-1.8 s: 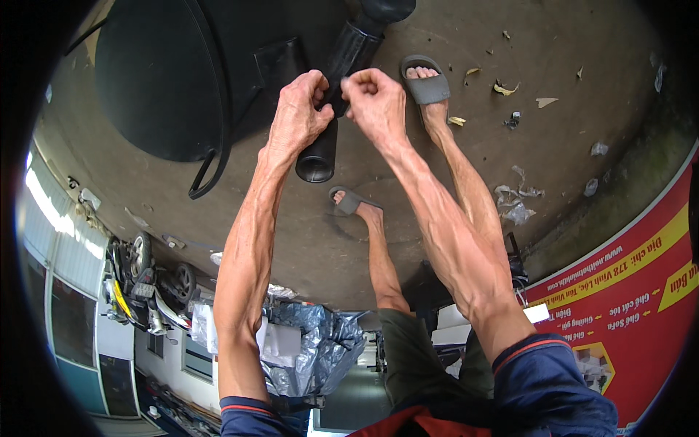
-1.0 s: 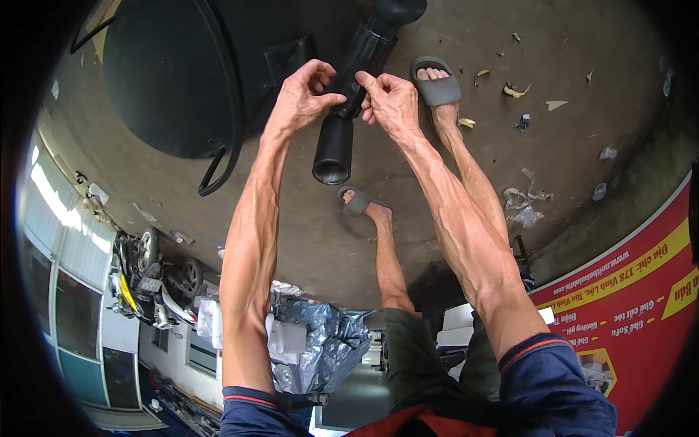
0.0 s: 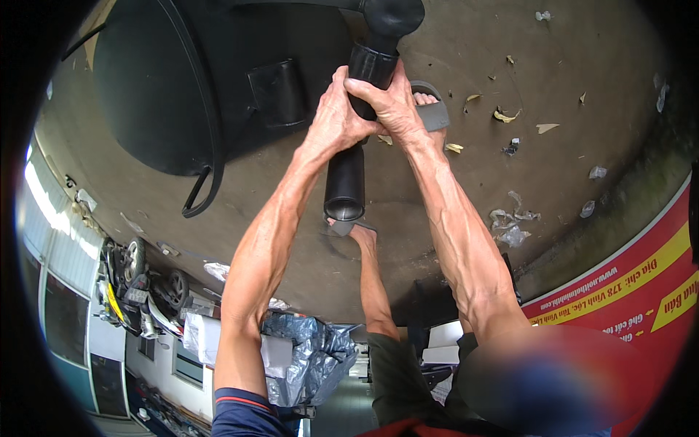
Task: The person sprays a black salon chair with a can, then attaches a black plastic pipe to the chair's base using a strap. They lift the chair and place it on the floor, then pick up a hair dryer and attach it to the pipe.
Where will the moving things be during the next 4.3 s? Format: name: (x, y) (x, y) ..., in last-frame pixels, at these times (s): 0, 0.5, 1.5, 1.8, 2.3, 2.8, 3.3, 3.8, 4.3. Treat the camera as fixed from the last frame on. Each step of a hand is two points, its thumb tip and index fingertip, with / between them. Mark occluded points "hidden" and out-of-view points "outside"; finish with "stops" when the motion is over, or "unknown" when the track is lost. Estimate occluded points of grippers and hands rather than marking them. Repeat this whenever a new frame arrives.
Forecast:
black leather wrap sleeve: (367, 85) (377, 83) (387, 78) (383, 78) (388, 74) (385, 70) (386, 80) (370, 90) (370, 90)
black leather wrap sleeve: (277, 93) (277, 93) (277, 93) (277, 93) (277, 93) (277, 93) (277, 93) (274, 83) (259, 110)
left hand: (380, 127)/(345, 65) (392, 112)/(349, 54) (402, 88)/(363, 36) (393, 81)/(361, 35) (379, 59)/(364, 43) (380, 65)/(362, 51) (367, 55)/(363, 47) (295, 88)/(258, 70) (276, 135)/(264, 131)
right hand: (344, 85)/(379, 50) (368, 64)/(375, 45) (398, 33)/(366, 45) (412, 43)/(375, 57) (403, 57)/(390, 67) (380, 68)/(392, 66) (388, 64)/(404, 57) (415, 70)/(439, 62) (267, 131)/(283, 88)

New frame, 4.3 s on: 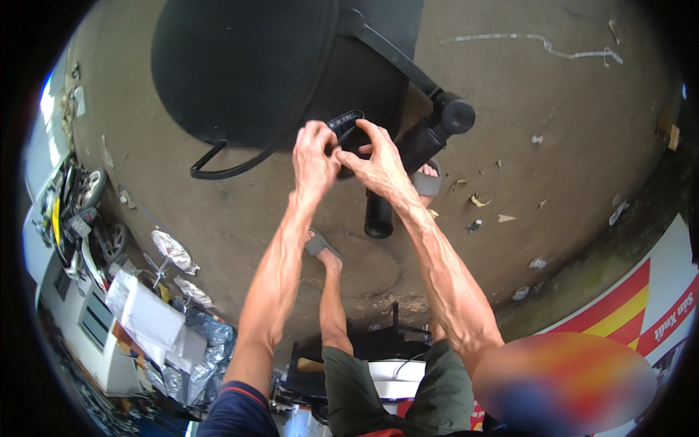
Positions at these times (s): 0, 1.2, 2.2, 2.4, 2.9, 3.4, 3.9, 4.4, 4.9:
black jointed pipe arm: (440, 123) (440, 123) (444, 126) (442, 122) (439, 123) (439, 123) (455, 123) (436, 109) (436, 109)
black leather wrap sleeve: (347, 131) (297, 267) (445, 278) (449, 247) (463, 243) (486, 235) (419, 325) (385, 186) (455, 24)
left hand: (335, 152)/(330, 145) (315, 270)/(272, 255) (441, 287)/(420, 265) (449, 257)/(422, 241) (453, 235)/(441, 237) (478, 312)/(468, 307) (374, 348)/(376, 333) (357, 228)/(332, 225) (384, 81)/(390, 86)
right hand: (345, 148)/(363, 124) (322, 289)/(324, 264) (450, 108)/(450, 109) (451, 96)/(459, 103) (465, 219)/(462, 210) (487, 163)/(494, 164) (386, 177)/(391, 170) (416, 169)/(398, 148) (491, 16)/(487, 8)

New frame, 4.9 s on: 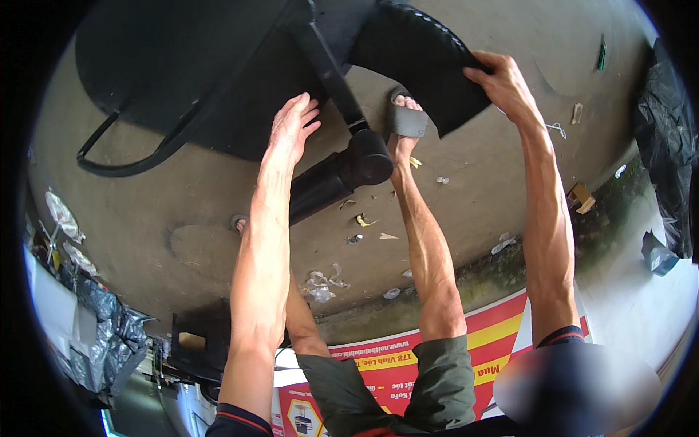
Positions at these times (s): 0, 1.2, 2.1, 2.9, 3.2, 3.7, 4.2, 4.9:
black leather wrap sleeve: (421, 60) (388, 79) (372, 106) (362, 86) (361, 76) (352, 66) (337, 68) (330, 115)
left hand: (305, 91)/(309, 94) (325, 104)/(332, 98) (334, 100)/(344, 101) (327, 97)/(333, 98) (323, 87)/(324, 86) (317, 93)/(315, 96) (315, 97)/(313, 100) (317, 96)/(323, 80)
right hand: (467, 71)/(466, 57) (411, 51)/(384, 36) (353, 46)/(336, 39) (348, 114)/(370, 54) (342, 90)/(355, 68) (341, 75)/(351, 66) (332, 80)/(344, 71) (305, 81)/(318, 73)

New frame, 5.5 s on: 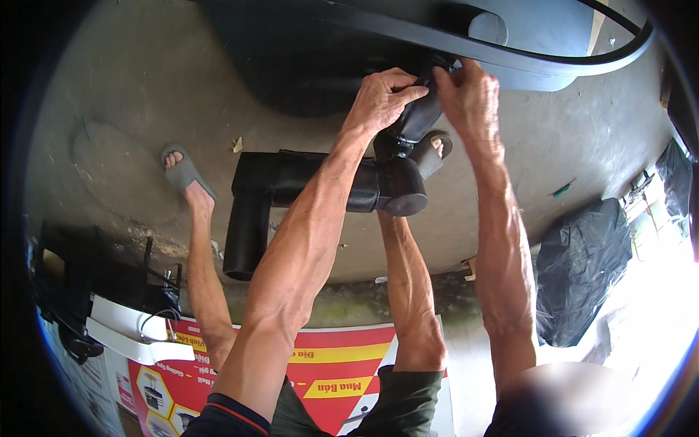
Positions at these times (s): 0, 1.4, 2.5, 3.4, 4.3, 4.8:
black jointed pipe arm: (390, 184) (390, 184) (390, 184) (390, 184) (275, 99) (283, 94)
black leather wrap sleeve: (300, 178) (300, 178) (300, 178) (300, 178) (300, 178) (214, 43)
black leather wrap sleeve: (419, 111) (421, 104) (418, 116) (449, 79) (436, 54) (395, 13)
left hand: (427, 91)/(417, 88) (411, 105)/(405, 99) (421, 110)/(415, 111) (437, 128)/(391, 80) (352, 91)/(346, 69) (250, 74)/(194, 49)
right hand: (442, 69)/(451, 58) (436, 53)/(444, 54) (430, 113)/(424, 93) (418, 77)/(435, 94) (353, 57)/(354, 69) (350, 56)/(353, 64)

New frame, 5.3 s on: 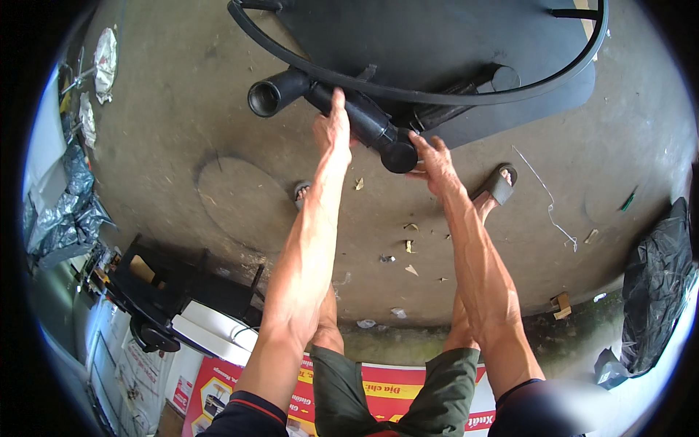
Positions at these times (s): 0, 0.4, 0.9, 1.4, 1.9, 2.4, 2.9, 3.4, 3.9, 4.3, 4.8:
black jointed pipe arm: (393, 145) (391, 143) (378, 126) (375, 121) (368, 111) (365, 105) (365, 102) (365, 102) (365, 102) (370, 104) (370, 112)
black leather wrap sleeve: (355, 114) (355, 113) (335, 103) (314, 87) (314, 87) (314, 87) (314, 87) (314, 87) (314, 87) (312, 85) (326, 97)
left hand: (341, 89)/(339, 115) (333, 81)/(332, 103) (309, 73)/(323, 88) (282, 70)/(224, 74) (260, 72)/(235, 71) (255, 82)/(227, 77) (328, 244)/(322, 233) (349, 306)/(349, 294) (271, 273)/(271, 265) (273, 75)/(291, 80) (290, 64)/(304, 61)
right hand: (413, 134)/(423, 140) (405, 125)/(395, 141) (392, 106)/(387, 123) (389, 100)/(390, 114) (419, 112)/(397, 111) (419, 107)/(397, 104) (392, 137)/(401, 130) (461, 290)/(464, 278) (377, 295)/(394, 270) (371, 125)/(412, 98) (367, 133)/(395, 115)

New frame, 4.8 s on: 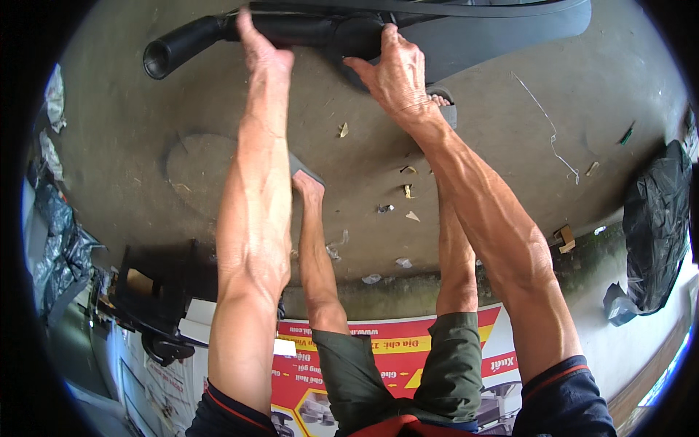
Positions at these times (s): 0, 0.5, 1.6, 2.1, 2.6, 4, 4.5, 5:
black jointed pipe arm: (349, 35) (265, 46) (265, 46) (265, 46) (265, 46) (265, 46) (265, 46) hidden
black padded chair seat with backrest: hidden hidden (171, 343) (171, 343) (171, 343) (175, 355) (197, 401) outside
left hand: (240, 5)/(257, 1) (317, 108)/(313, 109) (250, 339)/(257, 326) (271, 326)/(277, 327) (197, 350)/(199, 337) (178, 356)/(178, 348) (195, 411)/(201, 401) outside
right hand: (348, 63)/(381, 39) (408, 132)/(419, 93) (286, 396)/(292, 344) (131, 356)/(121, 332) (130, 361)/(127, 353) (162, 361)/(164, 365) (183, 402)/(185, 406) outside

